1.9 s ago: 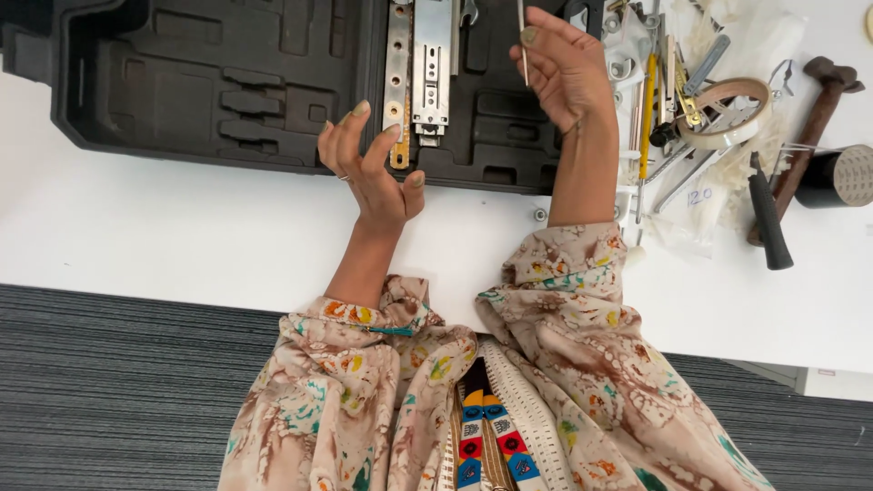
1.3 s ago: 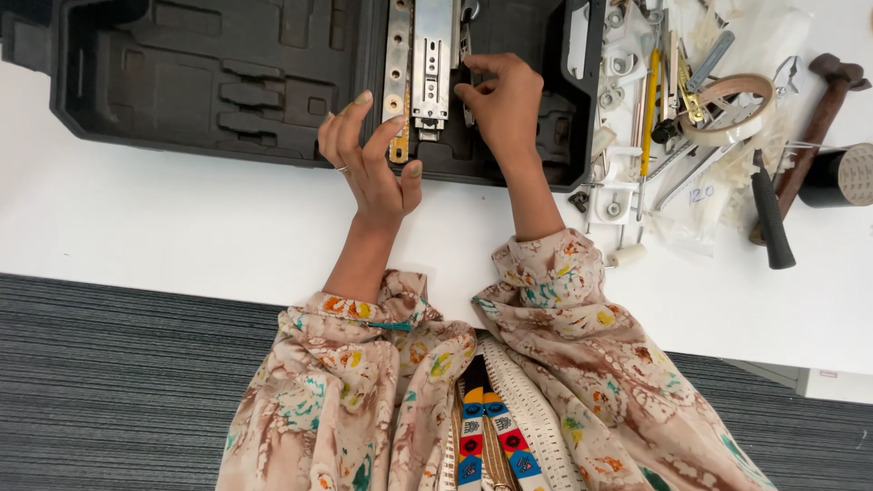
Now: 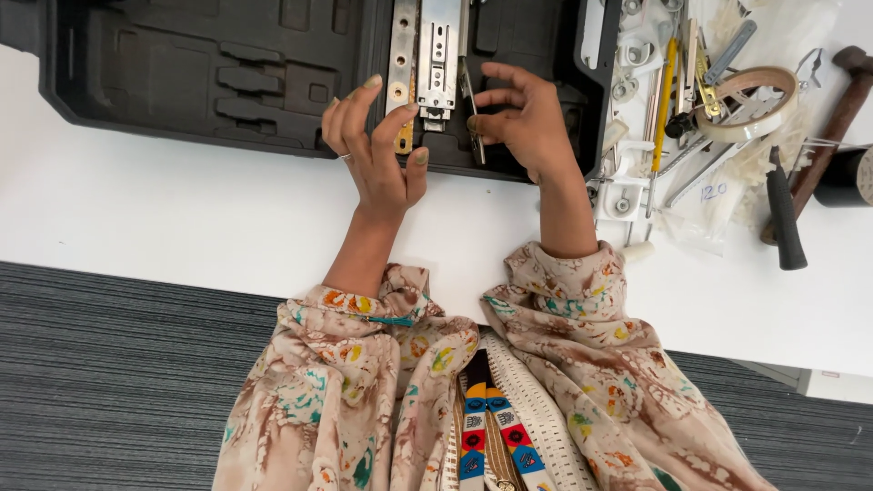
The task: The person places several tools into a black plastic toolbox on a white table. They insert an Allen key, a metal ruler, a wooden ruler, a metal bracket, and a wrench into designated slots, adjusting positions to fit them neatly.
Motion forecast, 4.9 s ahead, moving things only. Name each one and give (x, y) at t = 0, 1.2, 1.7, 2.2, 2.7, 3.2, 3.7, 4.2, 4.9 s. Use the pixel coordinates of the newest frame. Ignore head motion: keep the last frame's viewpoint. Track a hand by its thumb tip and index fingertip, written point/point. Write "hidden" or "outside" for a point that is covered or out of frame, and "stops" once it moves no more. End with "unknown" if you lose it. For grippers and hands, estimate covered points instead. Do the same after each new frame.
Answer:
thin flat metal strip: (472, 112) (470, 74) (465, 77) stops
narrow silver metal bracket: (743, 113) (743, 113) (743, 113) (743, 113) (761, 92) (776, 73) (791, 55) (558, 66) (465, 82)
left hand: (422, 148)/(410, 108) (457, 136)/(434, 118) (454, 134)/(434, 121) (446, 142)/(429, 130) (444, 146)/(428, 133) (444, 151)/(429, 133) (448, 151)/(434, 138) (445, 146)/(433, 138) (449, 140)/(438, 139)
right hand: (471, 123)/(484, 68) (478, 64)/(477, 33) (470, 69)/(470, 43) (641, 19)/outside (709, 74)/(721, 60) (674, 61)/(687, 56) (848, 9)/(860, 9) (581, 8)/outside (467, 39)/(478, 13)

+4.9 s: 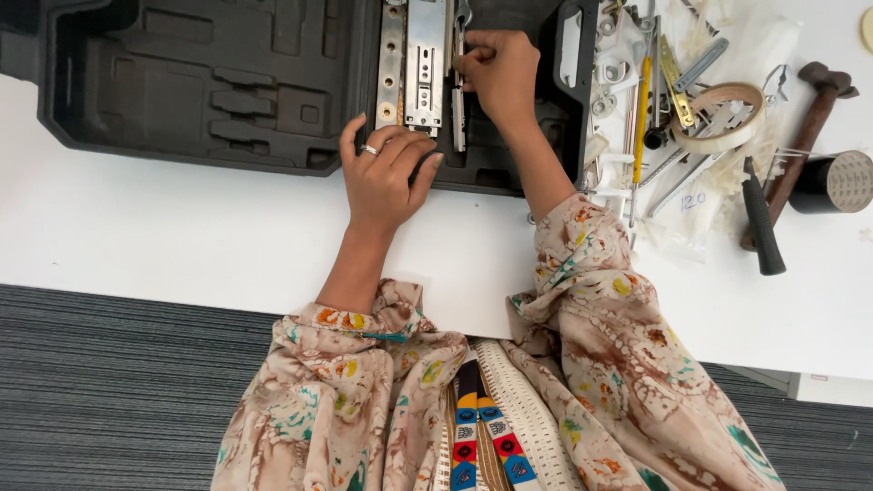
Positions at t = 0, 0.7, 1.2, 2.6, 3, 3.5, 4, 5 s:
thin flat metal strip: (462, 109) hidden hidden (459, 111) (465, 112) (472, 114) (476, 115) (482, 118)
narrow silver metal bracket: (457, 95) (451, 56) hidden (455, 83) (460, 78) (465, 72) (471, 66) (472, 108)
left hand: (440, 149)/(430, 149) (440, 118)/(438, 118) (439, 110)/(439, 96) (446, 82)/(441, 79) (450, 68)/(438, 73) (447, 71)/(434, 74) (451, 74)/(434, 81) (487, 188)/(435, 132)
right hand: (458, 55)/(468, 31) (456, 64)/(462, 55) (448, 65)/(457, 54) (467, 124)/(474, 86) (453, 139)/(467, 119) (469, 125)/(474, 116) (468, 104)/(472, 102) (764, 94)/(769, 83)

